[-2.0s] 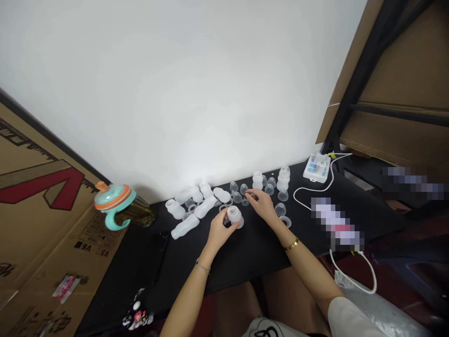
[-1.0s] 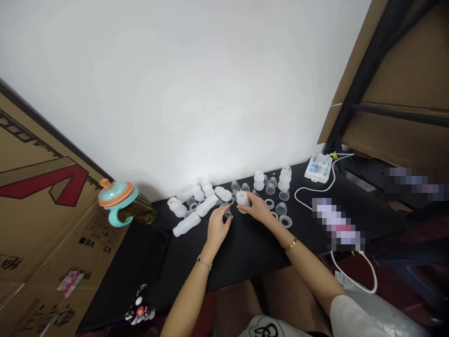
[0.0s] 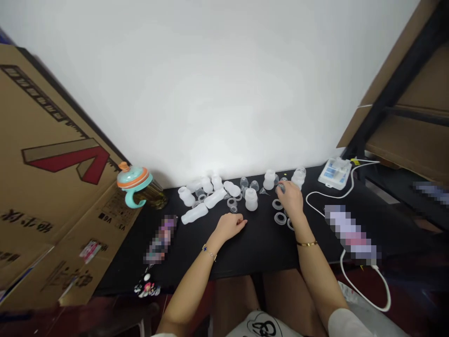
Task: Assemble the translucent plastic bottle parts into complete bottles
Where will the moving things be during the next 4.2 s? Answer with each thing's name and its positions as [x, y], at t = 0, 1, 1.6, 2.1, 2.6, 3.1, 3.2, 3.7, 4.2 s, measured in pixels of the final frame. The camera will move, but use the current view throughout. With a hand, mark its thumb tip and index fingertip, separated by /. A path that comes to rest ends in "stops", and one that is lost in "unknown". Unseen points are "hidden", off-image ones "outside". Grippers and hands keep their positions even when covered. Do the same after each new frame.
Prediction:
frosted plastic baby bottle: [251, 199] [251, 199] [251, 199] [251, 199] [251, 199] [251, 199] [251, 199] [251, 199] [244, 209]
clear dome bottle cap: [293, 195] [289, 192] [278, 188] [262, 187] [262, 190] [261, 192] [261, 193] [260, 193] [254, 198]
left hand: [245, 221]/[240, 226] [246, 221]/[240, 227] [246, 221]/[241, 226] [246, 221]/[241, 226] [244, 214]/[243, 214] [240, 209]/[240, 207] [240, 210]/[240, 206] [242, 211]/[240, 199] [245, 215]/[241, 201]
right hand: [280, 187]/[278, 182] [290, 197]/[287, 188] [280, 188]/[280, 177] [263, 187]/[266, 180] [267, 185]/[264, 188] [263, 187]/[264, 188] [263, 187]/[263, 188] [260, 187]/[258, 189] [253, 191]/[249, 196]

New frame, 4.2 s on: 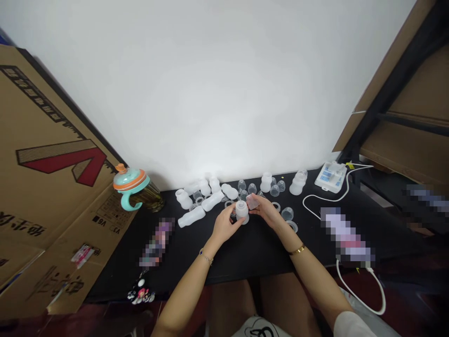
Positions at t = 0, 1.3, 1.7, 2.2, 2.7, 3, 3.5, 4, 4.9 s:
clear dome bottle cap: [252, 201] [247, 199] [243, 203] stops
right hand: [251, 194]/[247, 199] [251, 202]/[255, 189] [246, 206]/[243, 196] stops

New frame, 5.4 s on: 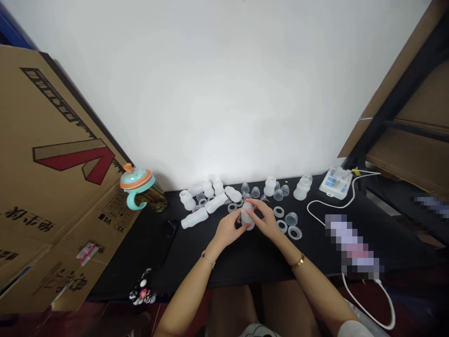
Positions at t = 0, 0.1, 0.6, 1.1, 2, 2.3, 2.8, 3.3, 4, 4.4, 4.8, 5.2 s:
left hand: [249, 224]/[247, 214] [249, 224]/[247, 213] [249, 224]/[246, 216] [250, 223]/[246, 215] [249, 223]/[246, 212] [249, 223]/[243, 207] [243, 217]/[241, 207] stops

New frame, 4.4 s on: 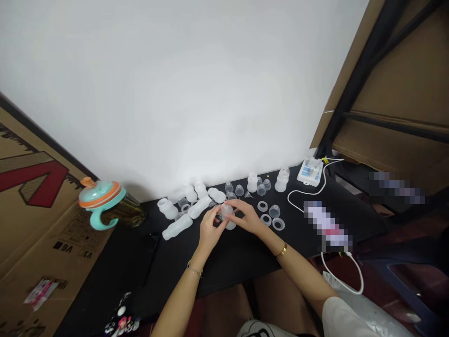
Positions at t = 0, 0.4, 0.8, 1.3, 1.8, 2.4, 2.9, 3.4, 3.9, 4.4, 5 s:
frosted plastic baby bottle: [229, 219] [229, 219] [229, 218] [229, 218] [229, 218] [228, 218] [227, 220] [231, 212] [229, 214] [233, 207] [277, 183]
clear dome bottle cap: [226, 212] [227, 210] [226, 210] [227, 210] [227, 210] [224, 208] [218, 206] [222, 199] [223, 201] [229, 192] [280, 175]
left hand: [226, 216]/[222, 206] [227, 216]/[223, 206] [227, 216]/[223, 206] [227, 216]/[224, 207] [227, 216]/[224, 208] [226, 214]/[222, 205] [217, 209]/[216, 203] [225, 215]/[223, 208] [224, 213]/[220, 207] [226, 215]/[222, 207] [228, 216]/[225, 209]
right hand: [227, 216]/[224, 204] [227, 216]/[224, 203] [227, 216]/[224, 203] [227, 216]/[224, 204] [227, 216]/[224, 206] [227, 215]/[226, 195] [224, 220]/[222, 209] [232, 203]/[226, 208] [228, 204]/[222, 206] [228, 209]/[229, 199] [272, 186]/[280, 179]

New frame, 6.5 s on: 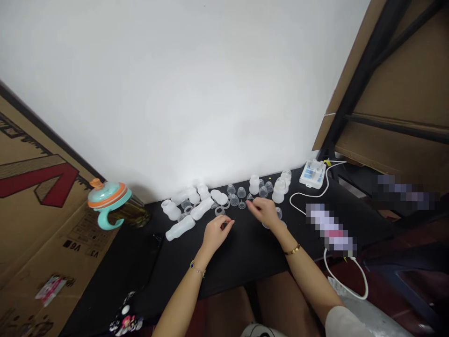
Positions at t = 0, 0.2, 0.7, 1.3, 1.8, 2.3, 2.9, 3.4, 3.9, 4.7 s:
translucent screw collar ring: [220, 211] [220, 211] [220, 211] [220, 211] [220, 211] [220, 211] [220, 211] [220, 211] [238, 224] [226, 212]
left hand: [232, 221]/[232, 224] [230, 228]/[229, 234] [230, 230]/[230, 234] [230, 230]/[230, 234] [232, 229]/[231, 232] [230, 222]/[231, 222] [216, 216]/[220, 210] [218, 215]/[221, 212] [237, 228]/[237, 228] [226, 217]/[227, 216]
right hand: [247, 202]/[255, 213] [233, 225]/[238, 228] [234, 225]/[238, 229] [234, 224]/[238, 228] [241, 209]/[240, 205] [240, 211]/[239, 203] [240, 209]/[238, 205] [239, 211]/[237, 210] [240, 210]/[237, 209] [242, 209]/[240, 201]

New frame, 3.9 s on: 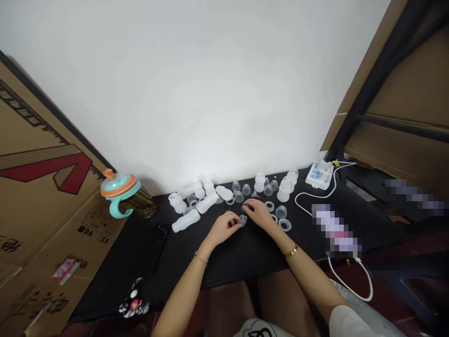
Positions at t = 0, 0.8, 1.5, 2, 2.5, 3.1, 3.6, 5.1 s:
translucent screw collar ring: [242, 220] [231, 207] [234, 213] [231, 213] [224, 206] [226, 209] stops
left hand: [241, 224]/[241, 224] [231, 212]/[231, 211] [234, 218]/[234, 218] [232, 216]/[232, 216] [226, 209]/[226, 210] [229, 210]/[226, 208] [222, 203]/[230, 209] [224, 203]/[232, 209]

